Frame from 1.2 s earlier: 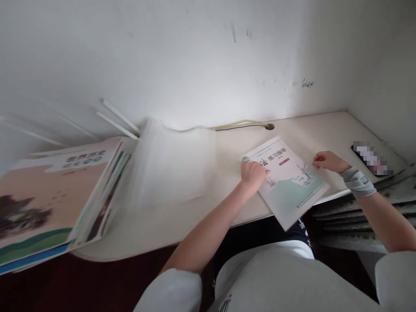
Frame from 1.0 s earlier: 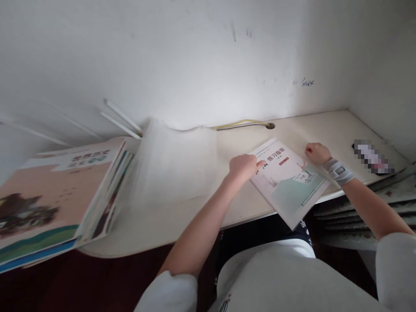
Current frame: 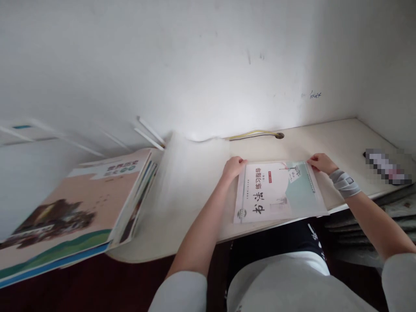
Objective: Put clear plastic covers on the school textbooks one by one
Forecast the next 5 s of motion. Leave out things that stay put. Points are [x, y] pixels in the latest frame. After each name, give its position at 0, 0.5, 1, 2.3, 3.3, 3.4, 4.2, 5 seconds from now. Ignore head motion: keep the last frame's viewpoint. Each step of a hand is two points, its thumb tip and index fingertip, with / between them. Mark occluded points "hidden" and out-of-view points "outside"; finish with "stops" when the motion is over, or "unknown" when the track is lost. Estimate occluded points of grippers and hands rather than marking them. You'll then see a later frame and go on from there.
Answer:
left hand: [248, 163]/[243, 168] [241, 160]/[240, 167] [246, 163]/[247, 164] [282, 177]/[278, 164] [242, 169]/[239, 165] [243, 165]/[235, 159] [244, 166]/[243, 167] [242, 167]/[243, 169]
right hand: [307, 161]/[310, 165] [312, 156]/[311, 155] [304, 160]/[302, 161] [263, 173]/[264, 165] [274, 174]/[272, 165] [271, 174]/[270, 164] [299, 161]/[299, 163] [292, 210]/[284, 189]

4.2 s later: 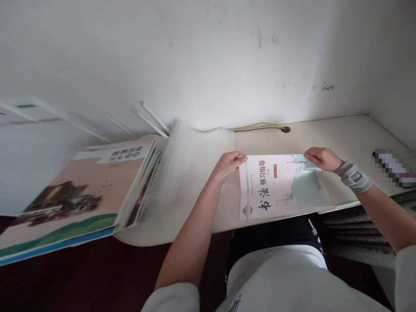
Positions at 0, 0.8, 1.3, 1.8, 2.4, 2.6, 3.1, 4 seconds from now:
white and green calligraphy book in clear cover: [282, 185] [281, 186] [318, 158] [327, 145] [337, 133] stops
clear plastic book cover: hidden hidden hidden hidden [201, 168] [195, 168] [198, 168] [223, 147]
left hand: [248, 158]/[247, 160] [246, 159]/[247, 162] [281, 154]/[284, 148] [303, 184]/[304, 170] [229, 186]/[220, 176] [226, 189]/[220, 182] [225, 189]/[225, 195] [260, 171]/[259, 159]
right hand: [306, 157]/[305, 159] [295, 206]/[288, 184] [332, 174]/[326, 163] unknown

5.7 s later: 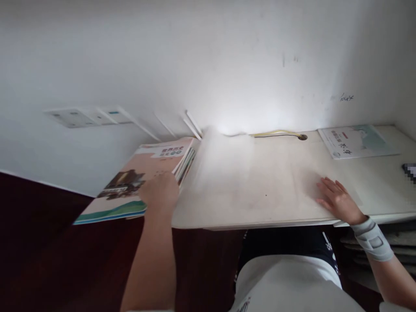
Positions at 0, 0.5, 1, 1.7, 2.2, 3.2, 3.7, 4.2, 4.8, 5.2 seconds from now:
pink history textbook: hidden hidden hidden [264, 175] [270, 175] [269, 176] [270, 177] [269, 183] [271, 182] [276, 181]
clear plastic book cover: [296, 173] [305, 175] [305, 171] [310, 175] [307, 176] [307, 176] [307, 176] [307, 176] [307, 176] [312, 176]
right hand: [319, 199]/[317, 185] [319, 199]/[317, 187] [320, 197]/[317, 187] [320, 196]/[317, 186] [308, 198]/[302, 186] [291, 210]/[291, 189] [291, 208]/[292, 191] [290, 214]/[291, 197] [294, 213]/[295, 193] [329, 199]/[336, 186]

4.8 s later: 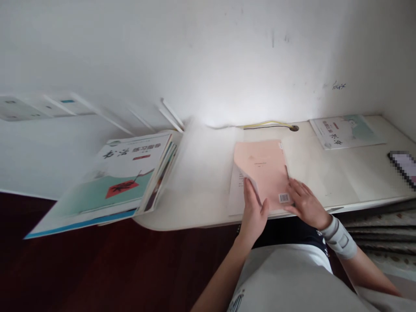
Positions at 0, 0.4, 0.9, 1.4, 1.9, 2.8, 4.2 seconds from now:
pink history textbook: [262, 176] [268, 175] [272, 177] [276, 175] [281, 175] [281, 176] [285, 176]
left hand: [265, 201]/[248, 181] [299, 193]/[308, 187] [307, 196]/[315, 191] [319, 195]/[324, 189] [327, 197]/[331, 191] [322, 197]/[324, 190] [315, 199]/[320, 189]
right hand: [286, 206]/[287, 186] [320, 190]/[327, 177] [330, 185]/[326, 177] [336, 184]/[331, 178] [338, 184]/[338, 175] [336, 186]/[334, 178] [348, 182]/[346, 174]

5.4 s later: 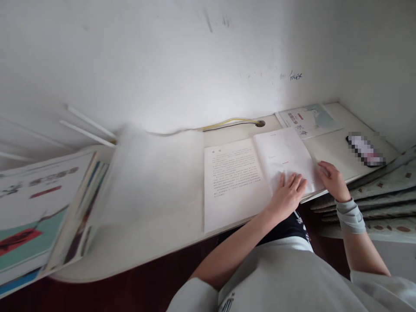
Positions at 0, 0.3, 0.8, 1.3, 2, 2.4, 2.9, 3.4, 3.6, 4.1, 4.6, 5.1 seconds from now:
pink history textbook: [261, 174] [264, 174] [264, 173] [266, 173] [265, 173] [266, 173] [265, 172] [261, 177] [254, 180] stops
left hand: [297, 193]/[305, 183] [299, 192]/[306, 183] [247, 178]/[246, 164] [205, 179]/[206, 177] [220, 183]/[222, 174] [216, 179]/[222, 176] [225, 185]/[224, 176] [199, 197]/[190, 178] [190, 199]/[185, 183] [279, 206]/[282, 186] [274, 201]/[283, 185] [271, 201]/[280, 190]
right hand: [319, 170]/[317, 164] [326, 169]/[325, 160] [320, 166]/[320, 154] [268, 190]/[265, 178] [271, 186]/[267, 176] [271, 185]/[267, 176] [271, 176]/[266, 168] [268, 178]/[261, 172] [262, 186]/[256, 178] [302, 166]/[300, 157] [307, 159]/[302, 154] [306, 160]/[303, 157]

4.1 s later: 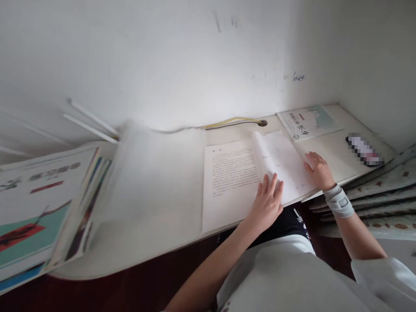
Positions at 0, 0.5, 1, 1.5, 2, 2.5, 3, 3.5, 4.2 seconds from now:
pink history textbook: [257, 178] [259, 177] [258, 175] [262, 174] [264, 174] [262, 176] [261, 180] [261, 179] [266, 175]
left hand: [282, 203]/[285, 184] [277, 198]/[286, 182] [274, 198]/[283, 188] [274, 201]/[285, 191] [286, 205]/[289, 184] [273, 135]/[270, 135] [273, 139]/[270, 139] [275, 135]/[273, 137] [278, 132]/[275, 135]
right hand: [304, 164]/[302, 156] [309, 158]/[304, 152] [308, 159]/[305, 156] [309, 156]/[308, 150] [308, 151]/[308, 150] [302, 142]/[302, 144] [301, 142]/[302, 144] [302, 140]/[304, 143] [305, 138]/[304, 145]

